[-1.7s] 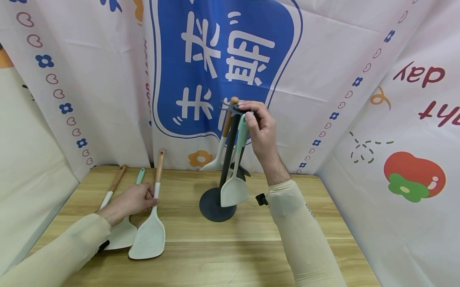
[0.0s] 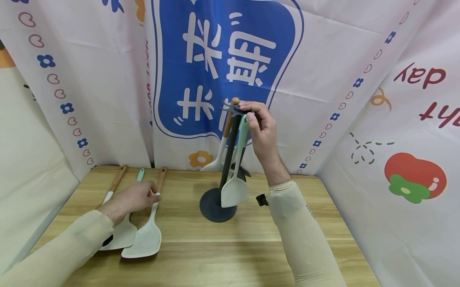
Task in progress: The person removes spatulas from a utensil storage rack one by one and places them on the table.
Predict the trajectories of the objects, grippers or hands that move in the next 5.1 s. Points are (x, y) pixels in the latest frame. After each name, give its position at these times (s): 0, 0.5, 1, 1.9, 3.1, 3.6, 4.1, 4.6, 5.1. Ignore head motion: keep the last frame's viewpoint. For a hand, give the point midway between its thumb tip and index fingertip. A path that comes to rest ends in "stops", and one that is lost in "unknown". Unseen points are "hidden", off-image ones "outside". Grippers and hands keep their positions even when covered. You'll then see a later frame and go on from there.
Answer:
wide white spatula with wooden handle: (223, 143) (223, 143) (223, 143) (223, 143) (220, 142) (216, 139) (213, 140) (211, 141) (207, 145)
left hand: (152, 196) (166, 181) (186, 171) (211, 153) (215, 145) (211, 143) (209, 143) (207, 144) (203, 146)

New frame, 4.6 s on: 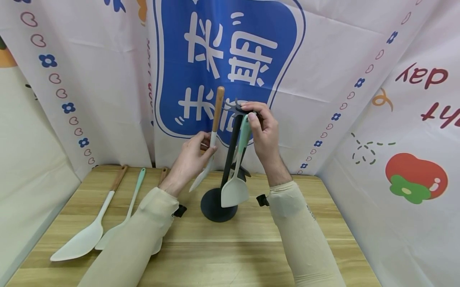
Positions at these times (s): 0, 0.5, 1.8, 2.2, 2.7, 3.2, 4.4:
wide white spatula with wooden handle: (213, 141) (209, 145) (194, 168) (193, 178) (191, 188) (190, 194) (188, 205)
left hand: (209, 144) (204, 146) (189, 167) (188, 179) (186, 187) (186, 193) (182, 200)

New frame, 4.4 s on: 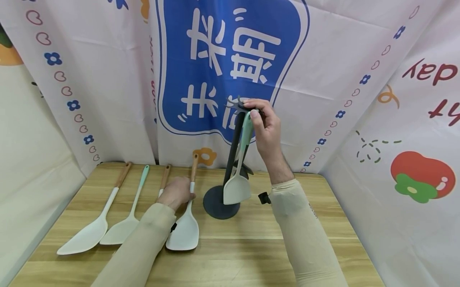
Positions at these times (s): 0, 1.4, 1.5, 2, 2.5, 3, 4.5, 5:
wide white spatula with wooden handle: (190, 202) (189, 207) (189, 207) (184, 190) stops
left hand: (185, 197) (183, 201) (184, 198) (193, 175) (208, 163) (224, 158) stops
right hand: (243, 110) (243, 110) (243, 110) (243, 110) (244, 110) (244, 110) (251, 111) (254, 124)

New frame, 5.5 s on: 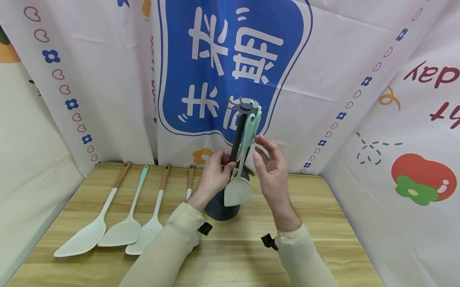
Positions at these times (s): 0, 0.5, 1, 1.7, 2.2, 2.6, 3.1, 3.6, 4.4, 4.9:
white spatula with mint handle: (242, 163) (242, 163) (240, 168) (242, 175) (245, 175) (246, 176) (249, 174) (256, 178) (257, 186) (257, 191)
right hand: (251, 145) (243, 158) (238, 161) (237, 168) (239, 167) (240, 168) (245, 170) (251, 173) (251, 179) (251, 182)

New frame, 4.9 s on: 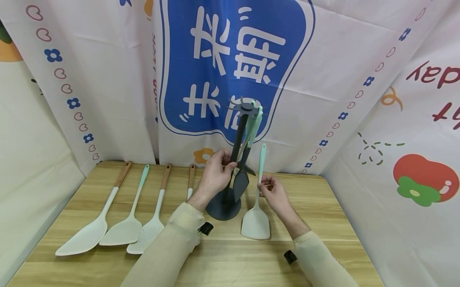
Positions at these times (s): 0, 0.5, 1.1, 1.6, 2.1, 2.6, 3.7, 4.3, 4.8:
white spatula with mint handle: (258, 191) (256, 197) (253, 203) stops
right hand: (253, 182) (251, 186) (246, 191) (245, 194) (247, 194) (249, 181) (244, 157) (240, 153) (240, 154)

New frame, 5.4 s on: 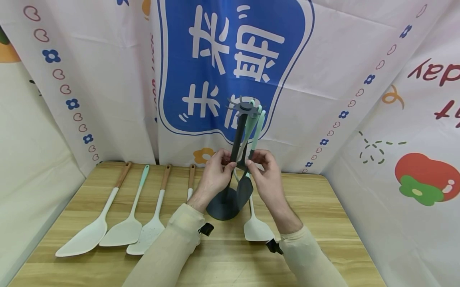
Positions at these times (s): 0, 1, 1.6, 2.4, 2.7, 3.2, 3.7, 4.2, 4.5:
black spatula with mint handle: (250, 159) (265, 164) (276, 174) (284, 188) (283, 195) (280, 199) (277, 205) (275, 207) (274, 208)
right hand: (243, 156) (259, 161) (270, 168) (277, 180) (277, 184) (272, 189) (269, 193) (266, 194) (265, 195)

